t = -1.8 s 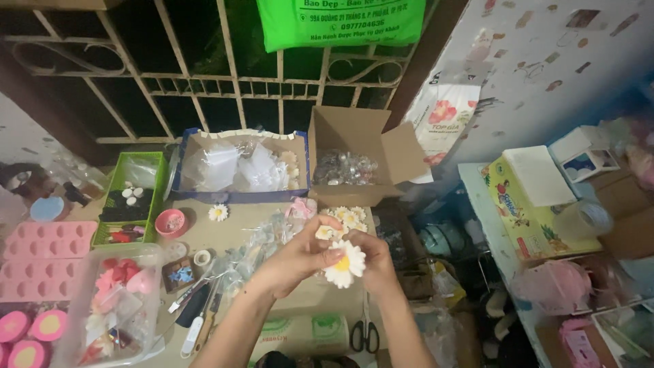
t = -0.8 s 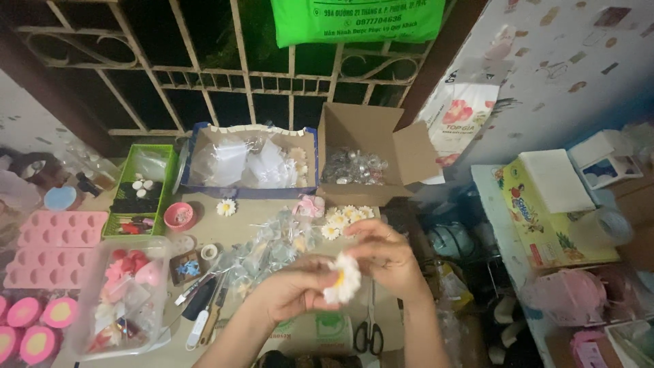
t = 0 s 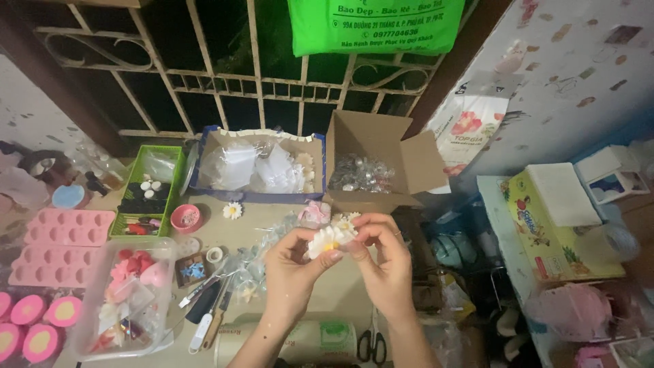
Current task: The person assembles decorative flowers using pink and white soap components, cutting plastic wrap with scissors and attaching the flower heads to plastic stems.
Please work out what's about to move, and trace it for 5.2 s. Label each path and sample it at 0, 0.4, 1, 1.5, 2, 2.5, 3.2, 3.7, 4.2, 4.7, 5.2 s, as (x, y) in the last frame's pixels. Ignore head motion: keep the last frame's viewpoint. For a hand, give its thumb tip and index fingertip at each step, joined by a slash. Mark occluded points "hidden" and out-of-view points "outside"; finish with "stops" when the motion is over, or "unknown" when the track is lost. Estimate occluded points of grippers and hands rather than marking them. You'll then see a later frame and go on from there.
white soap daisy with yellow center: (331, 241) (333, 251) (341, 257) (344, 267) (347, 250) (343, 268) (341, 293) (326, 285) (374, 259) (362, 233) (371, 239)
left hand: (338, 255)/(326, 243) (332, 258)/(330, 243) (338, 262)/(344, 242) (346, 274)/(348, 235) (349, 263)/(327, 222) (345, 277)/(323, 228) (344, 301)/(353, 273) (330, 281)/(326, 277) (307, 284)/(300, 282) (184, 357)/(178, 362) (202, 351)/(192, 349)
right hand: (350, 242)/(358, 239) (365, 235)/(370, 237) (349, 246)/(336, 243) (365, 266)/(363, 246) (360, 263)/(363, 244) (371, 240)/(365, 237) (346, 281)/(332, 282) (332, 297)/(341, 263) (363, 260)/(379, 251) (357, 234)/(370, 217) (361, 249)/(365, 244)

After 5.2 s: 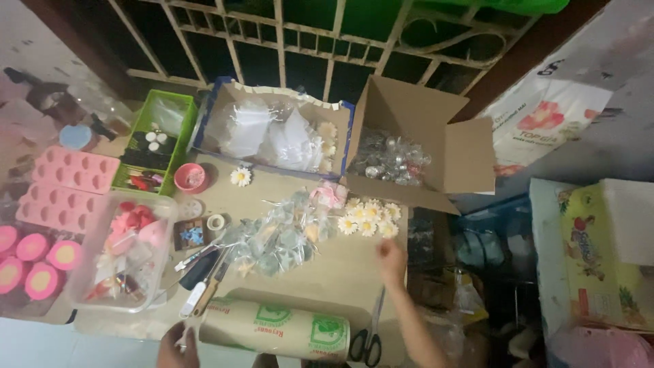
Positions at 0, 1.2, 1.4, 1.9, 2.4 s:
left hand: (191, 327)/(182, 323) (229, 306)/(214, 302) (307, 306)/(306, 292) (325, 292)/(323, 287) (326, 281)/(324, 277)
right hand: (373, 250)/(378, 245) (331, 310)/(330, 299) (330, 311)/(327, 299) (333, 317)/(331, 303) (334, 315)/(334, 302)

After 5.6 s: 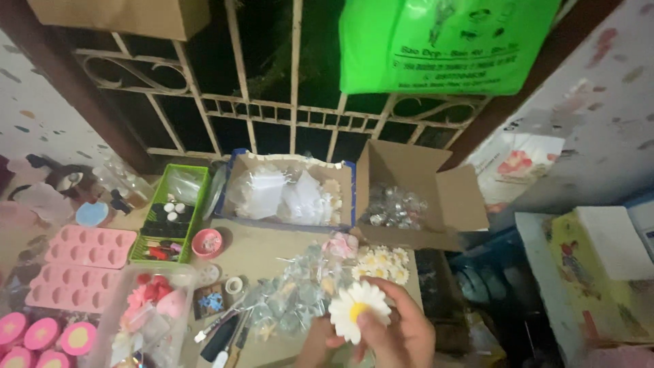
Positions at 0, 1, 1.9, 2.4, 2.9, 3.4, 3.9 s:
white soap daisy with yellow center: (360, 311) (342, 337) (334, 345) (338, 341) (337, 347) (340, 353) (334, 344)
right hand: (362, 315)/(366, 284) (348, 323)/(334, 328) (334, 355)/(334, 334) (339, 352)/(338, 335) outside outside outside

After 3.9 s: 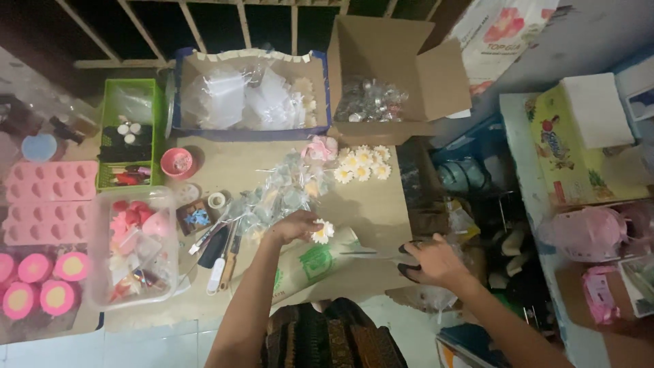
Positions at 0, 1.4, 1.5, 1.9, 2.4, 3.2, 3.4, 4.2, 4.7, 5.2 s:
white soap daisy with yellow center: (322, 231) (334, 166) (348, 171) (378, 197) (381, 208) (396, 240) (396, 248) (383, 268) (363, 229) (370, 238)
black-handled scissors: (393, 257) (393, 253) (386, 254) (427, 344) stops
left hand: (321, 225)/(318, 219) (324, 164)/(334, 162) (337, 167)/(347, 164) (370, 189)/(377, 185) (374, 202)/(385, 198) (401, 241)/(396, 235) (404, 250)/(393, 250) (360, 235)/(394, 250) (362, 241)/(354, 211) (369, 251)/(364, 223)
right hand: (406, 272)/(405, 250) (386, 265)/(399, 264) (383, 263)/(395, 262) (386, 248)/(384, 218) (400, 224)/(398, 216) (391, 223)/(400, 214) (384, 227)/(398, 220) (390, 246)/(393, 244) (407, 236)/(408, 214) (424, 217)/(428, 218)

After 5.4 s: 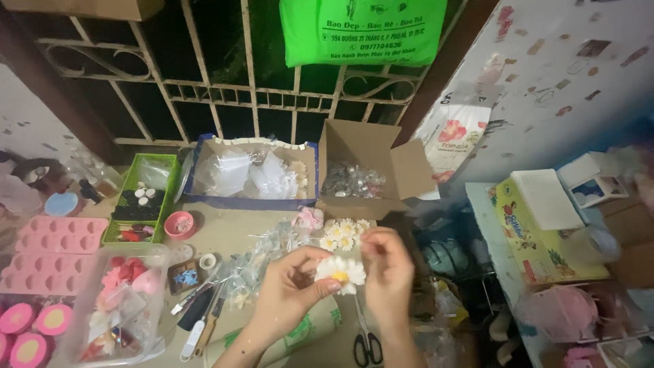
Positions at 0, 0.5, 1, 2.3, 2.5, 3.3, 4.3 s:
white soap daisy with yellow center: (340, 274) (338, 280) (340, 278) (343, 283) (341, 283) (325, 270) (339, 277)
left hand: (337, 284)/(335, 263) (338, 286)/(332, 243) (341, 296)/(342, 231) (343, 298)/(338, 250) (341, 296)/(338, 245) (324, 272)/(331, 256) (338, 278)/(347, 265)
right hand: (367, 247)/(365, 246) (346, 268)/(330, 262) (358, 278)/(353, 266) (354, 245)/(352, 245) (346, 261)/(339, 259) (367, 267)/(361, 254) (354, 281)/(360, 271)

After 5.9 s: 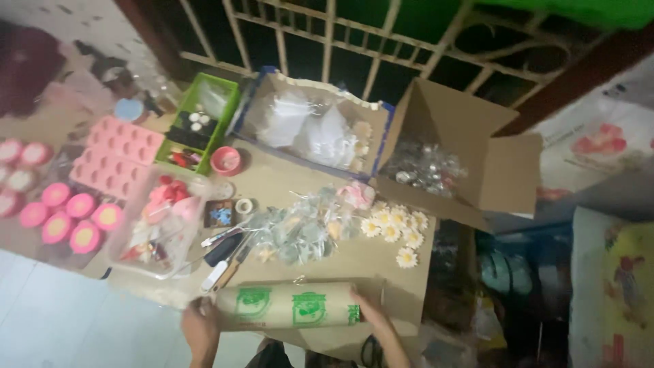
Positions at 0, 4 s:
stack of small white and clear bags: (329, 136) (269, 115)
left hand: (203, 298)/(198, 298) (225, 246)/(224, 248)
right hand: (352, 292)/(350, 297) (308, 132)/(314, 130)

